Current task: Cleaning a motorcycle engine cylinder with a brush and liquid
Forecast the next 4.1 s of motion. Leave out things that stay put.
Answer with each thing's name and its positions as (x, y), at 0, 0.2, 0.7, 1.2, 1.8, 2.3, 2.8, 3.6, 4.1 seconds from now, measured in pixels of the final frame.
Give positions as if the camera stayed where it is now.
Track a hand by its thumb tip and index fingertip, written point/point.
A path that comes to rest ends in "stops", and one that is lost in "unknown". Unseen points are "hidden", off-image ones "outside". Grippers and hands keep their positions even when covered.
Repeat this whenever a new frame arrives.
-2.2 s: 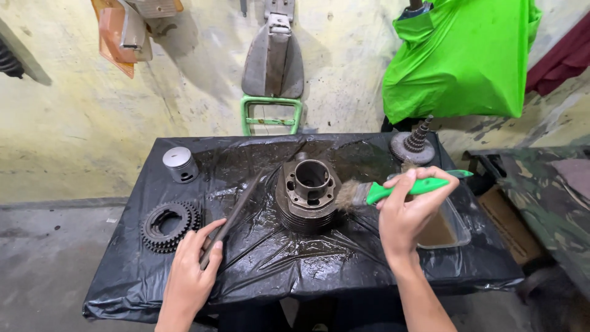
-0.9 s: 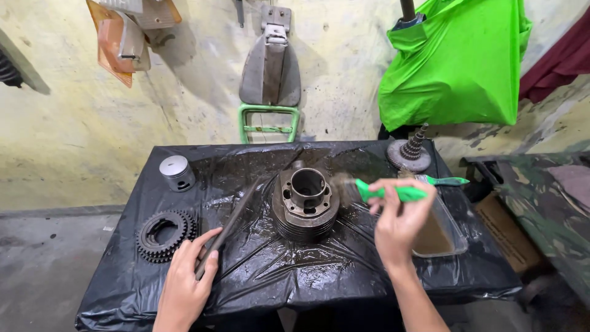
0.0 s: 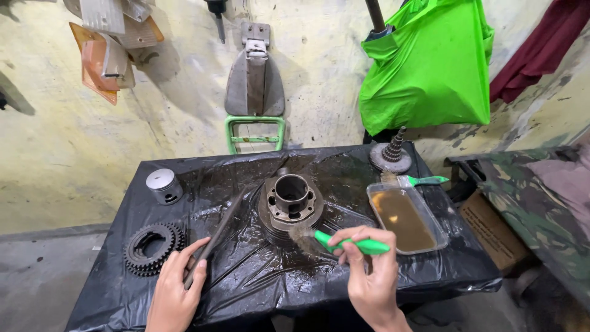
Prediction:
green-handled paintbrush: (339, 243) (352, 222) (359, 211) (366, 202) (349, 217) (355, 213) (358, 210) (360, 191) (367, 198)
right hand: (350, 244)/(357, 240) (363, 209)/(372, 209) (370, 191)/(379, 196) (381, 184)/(391, 188) (362, 197)/(376, 204) (369, 192)/(381, 200) (370, 191)/(382, 198) (372, 174)/(383, 179) (382, 182)/(391, 187)

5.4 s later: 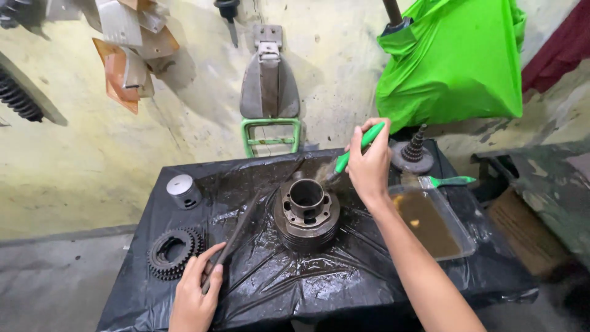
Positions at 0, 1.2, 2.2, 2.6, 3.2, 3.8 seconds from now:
green-handled paintbrush: (351, 153) (356, 179) (371, 211) (389, 219) (320, 255) (348, 252)
right hand: (358, 129)/(365, 132) (362, 165)/(371, 166) (380, 202)/(389, 202) (410, 203)/(417, 211) (319, 260)/(329, 257) (356, 248)/(368, 256)

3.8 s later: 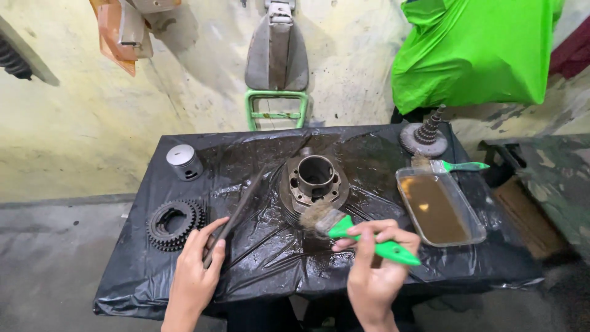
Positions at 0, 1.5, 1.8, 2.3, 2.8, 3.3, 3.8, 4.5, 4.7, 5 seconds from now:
green-handled paintbrush: (360, 234) (396, 204) (392, 186) (369, 239) (384, 165) (398, 203) (386, 169) (390, 175) (399, 214) (368, 265)
right hand: (368, 231)/(381, 241) (413, 185)/(417, 195) (411, 178)/(414, 183) (387, 236)/(384, 240) (399, 152)/(395, 163) (414, 192)/(392, 200) (402, 156)/(403, 165) (403, 162)/(406, 169) (415, 201)/(419, 205) (383, 261)/(381, 252)

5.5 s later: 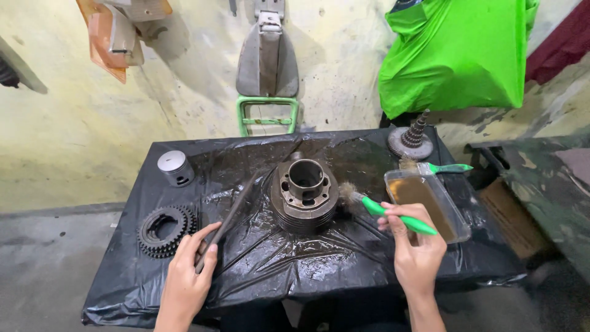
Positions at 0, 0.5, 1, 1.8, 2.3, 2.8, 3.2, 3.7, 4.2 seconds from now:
green-handled paintbrush: (387, 212) (365, 179) (362, 246) (361, 159) (394, 189) (384, 184) (395, 204) (384, 193) (375, 243)
right hand: (394, 215)/(385, 215) (366, 175)/(363, 176) (374, 248)/(364, 248) (369, 151)/(367, 151) (410, 177)/(406, 183) (403, 174)/(396, 177) (418, 195)/(412, 198) (400, 184)/(394, 188) (394, 238)/(389, 241)

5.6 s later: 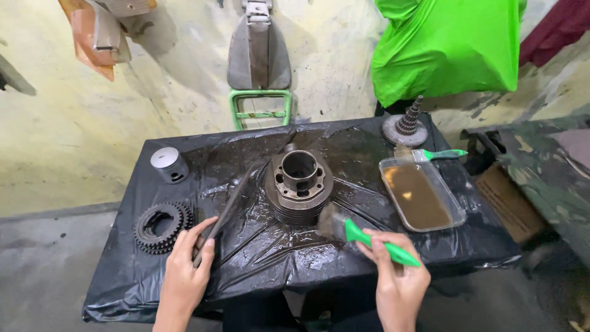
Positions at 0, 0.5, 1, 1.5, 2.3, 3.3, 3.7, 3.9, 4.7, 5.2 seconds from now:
green-handled paintbrush: (368, 241) (369, 219) (377, 182) (363, 166) (356, 228) (339, 144) (379, 198) (385, 209) (379, 193) (363, 165)
right hand: (377, 241)/(369, 242) (374, 220)/(371, 223) (382, 175)/(380, 177) (367, 155)/(367, 158) (364, 225)/(357, 225) (344, 137)/(345, 139) (386, 192)/(385, 192) (397, 205)/(394, 206) (394, 193)/(398, 199) (372, 163)/(385, 164)

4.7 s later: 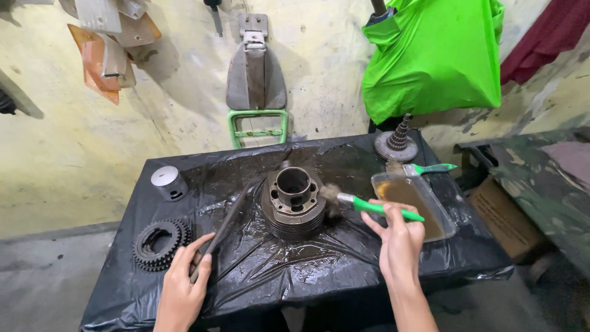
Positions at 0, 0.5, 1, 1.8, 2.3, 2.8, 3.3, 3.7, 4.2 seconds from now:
green-handled paintbrush: (372, 207) (356, 179) (371, 240) (372, 191) (357, 183) (371, 240) (368, 237) (360, 189) (372, 238)
right hand: (386, 206)/(389, 212) (363, 177)/(376, 178) (380, 240)/(391, 244) (382, 183)/(393, 186) (367, 176)/(375, 180) (386, 237)/(393, 240) (382, 232)/(392, 234) (371, 182)/(381, 186) (386, 235)/(393, 239)

